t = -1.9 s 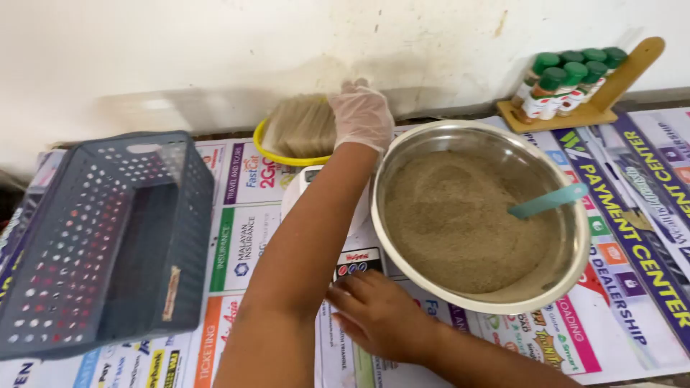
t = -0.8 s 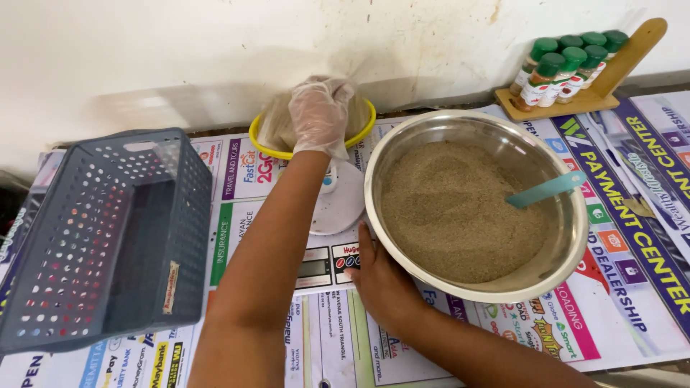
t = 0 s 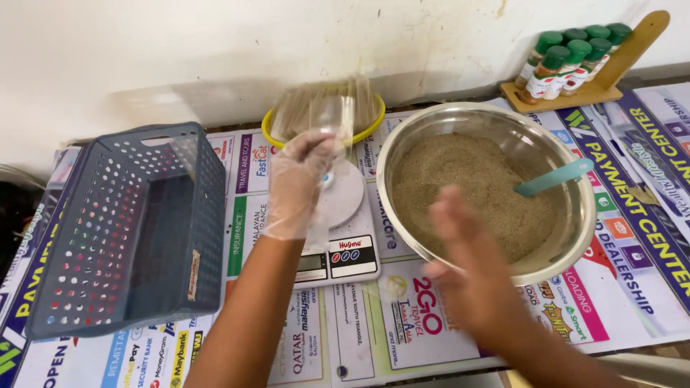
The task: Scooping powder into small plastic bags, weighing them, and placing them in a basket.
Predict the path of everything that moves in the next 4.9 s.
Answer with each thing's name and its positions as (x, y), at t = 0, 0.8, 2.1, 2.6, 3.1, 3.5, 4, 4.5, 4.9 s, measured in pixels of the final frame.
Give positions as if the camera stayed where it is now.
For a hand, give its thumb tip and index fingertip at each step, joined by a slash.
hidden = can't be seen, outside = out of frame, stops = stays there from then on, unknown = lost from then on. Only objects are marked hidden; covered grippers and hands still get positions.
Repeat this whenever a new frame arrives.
teal measuring spoon: (552, 178) (509, 173) (520, 161) (522, 156) (482, 153) (491, 147) (499, 126) (511, 118) (502, 126)
small clear plastic bag: (330, 122) (356, 159) (282, 140) (285, 142) (310, 127) (399, 154) (426, 164) stops
left hand: (330, 145)/(334, 138) (359, 167)/(355, 164) (272, 138)/(275, 151) (274, 142)/(281, 149) (298, 133)/(302, 147) (395, 158)/(392, 135) (418, 179)/(418, 173) (428, 184)/(415, 178) (427, 184)/(412, 177)
right hand: (435, 268)/(437, 207) (521, 162)/(534, 147) (541, 138)/(551, 139) (538, 133)/(548, 134) (499, 131)/(499, 141) (518, 126)/(512, 133) (534, 102)/(529, 104) (551, 96)/(546, 96) (537, 106)/(536, 106)

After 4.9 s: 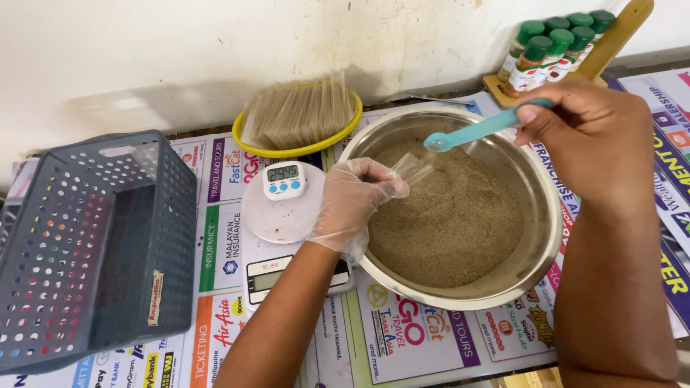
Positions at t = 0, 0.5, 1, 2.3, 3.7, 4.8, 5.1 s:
teal measuring spoon: (483, 128) (482, 136) (486, 136) (487, 149) (448, 155) (499, 143) (499, 140)
small clear plastic bag: (409, 172) (401, 172) (407, 207) (411, 189) (416, 177) stops
left hand: (407, 190)/(391, 184) (384, 185)/(393, 191) (380, 197)/(381, 177) (411, 184)/(410, 183) (417, 203)/(416, 155) (410, 200)/(404, 153) (410, 200)/(404, 153)
right hand: (521, 105)/(519, 105) (521, 116)/(518, 110) (528, 117)/(525, 111) (531, 127)/(529, 122) (479, 131)/(475, 133) (527, 119)/(524, 125) (528, 115)/(529, 120)

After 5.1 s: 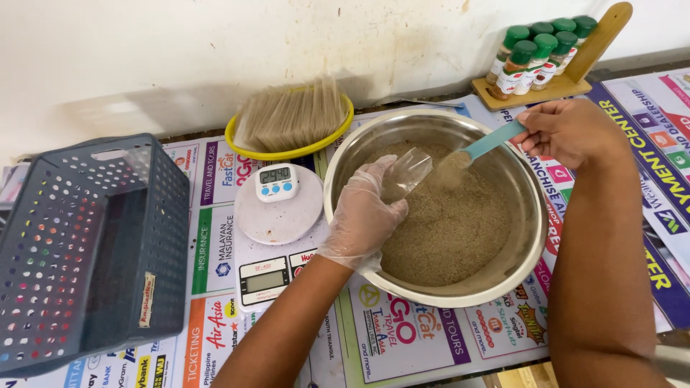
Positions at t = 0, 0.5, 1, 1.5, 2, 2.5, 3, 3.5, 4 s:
teal measuring spoon: (491, 142) (464, 166) (492, 144) (478, 131) (459, 135) (458, 139) (493, 121) (476, 162) (477, 163)
small clear plastic bag: (405, 176) (406, 175) (405, 176) (409, 176) (409, 173) (392, 168) (375, 152) (380, 151) (370, 150)
left hand: (403, 201)/(397, 155) (403, 203)/(397, 157) (403, 204)/(395, 157) (403, 206)/(396, 157) (405, 206)/(398, 157) (402, 194)/(393, 141) (390, 198)/(403, 153) (401, 186)/(403, 175) (392, 186)/(388, 172)
right hand: (518, 117)/(519, 122) (485, 143)/(478, 148) (523, 121)/(523, 126) (512, 105)/(507, 108) (494, 109)/(484, 114) (516, 132)/(507, 120) (530, 105)/(522, 99) (496, 144)/(491, 150) (496, 139)/(495, 148)

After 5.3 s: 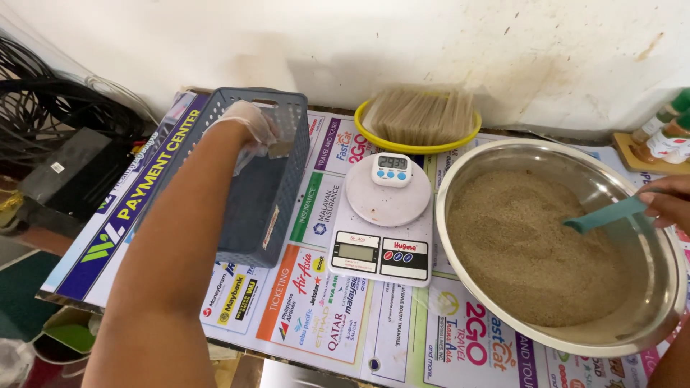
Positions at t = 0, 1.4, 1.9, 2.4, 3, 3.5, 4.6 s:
teal measuring spoon: (607, 214) (602, 212) (609, 208) (608, 209) (621, 202) (611, 205) (653, 189)
small clear plastic bag: (280, 131) hidden (307, 115) stops
small clear plastic bag: hidden hidden hidden hidden (513, 157) (535, 190) (530, 204)
left hand: (263, 144)/(275, 146) (329, 96)/(323, 91) (496, 120)/(484, 104) (443, 105)/(444, 110) (489, 169)/(485, 146) (518, 196)/(521, 190) (522, 198)/(517, 201)
right hand: (644, 194)/(635, 191) (639, 189)/(635, 191) (650, 193)/(639, 202) (646, 192)/(635, 199) (662, 193)/(651, 195) (646, 205)/(636, 199) outside

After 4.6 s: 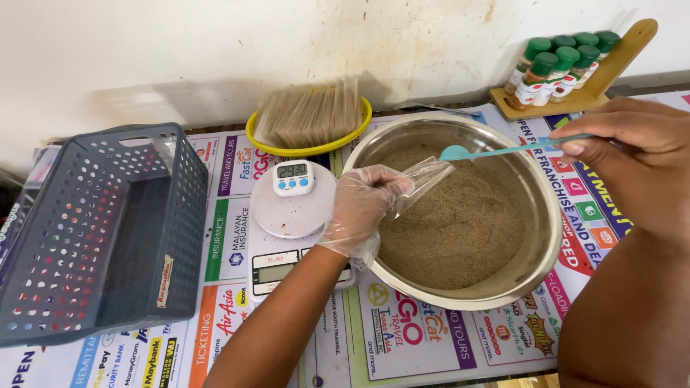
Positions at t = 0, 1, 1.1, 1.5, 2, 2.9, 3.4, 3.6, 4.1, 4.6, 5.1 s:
teal measuring spoon: (505, 151) (465, 158) (473, 151) (449, 166) (470, 165) (492, 153) (490, 142) (492, 145) (480, 168) (491, 153) (493, 149)
left hand: (410, 181)/(406, 186) (398, 180)/(409, 178) (402, 174)/(409, 170) (435, 200)/(418, 158) (424, 207)/(417, 160) (417, 206)/(407, 160) (419, 207)/(404, 159) (419, 207)/(404, 156) (418, 206)/(403, 158) stops
right hand: (561, 136)/(557, 125) (506, 138)/(500, 142) (518, 132)/(509, 131) (487, 143)/(478, 146) (518, 147)/(507, 137) (530, 136)/(522, 138) (529, 128)/(520, 129) (530, 135)/(520, 133) (513, 150)/(503, 151) (529, 140)/(517, 138) (532, 139)/(519, 135)

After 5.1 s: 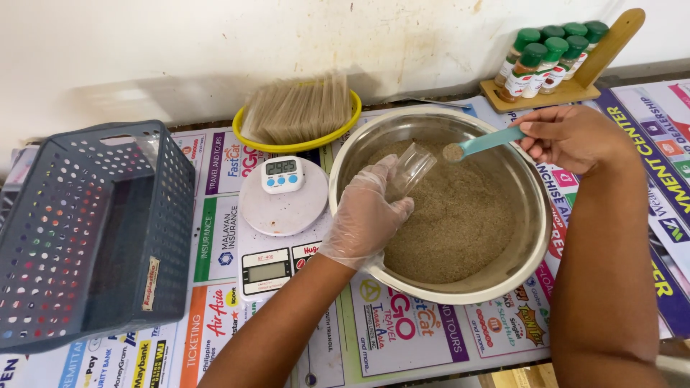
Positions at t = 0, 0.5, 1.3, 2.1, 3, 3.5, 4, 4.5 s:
teal measuring spoon: (486, 141) (477, 135) (461, 141) (483, 167) (437, 202) (486, 163) (480, 170) (480, 171)
small clear plastic bag: (411, 171) (413, 173) (404, 171) (386, 157) (423, 187) (396, 148) (391, 151) (333, 140)
left hand: (410, 202)/(399, 155) (413, 204)/(397, 157) (409, 201)/(412, 157) (408, 191)/(413, 167) (420, 214)/(429, 211) (407, 184)/(413, 168) (403, 179)/(406, 158) (339, 162)/(340, 151)
right hand: (524, 130)/(512, 126) (521, 122)/(507, 115) (518, 136)/(503, 127) (511, 148)/(503, 153) (438, 194)/(431, 186) (494, 142)/(497, 143) (484, 149)/(488, 152) (481, 146)/(486, 145)

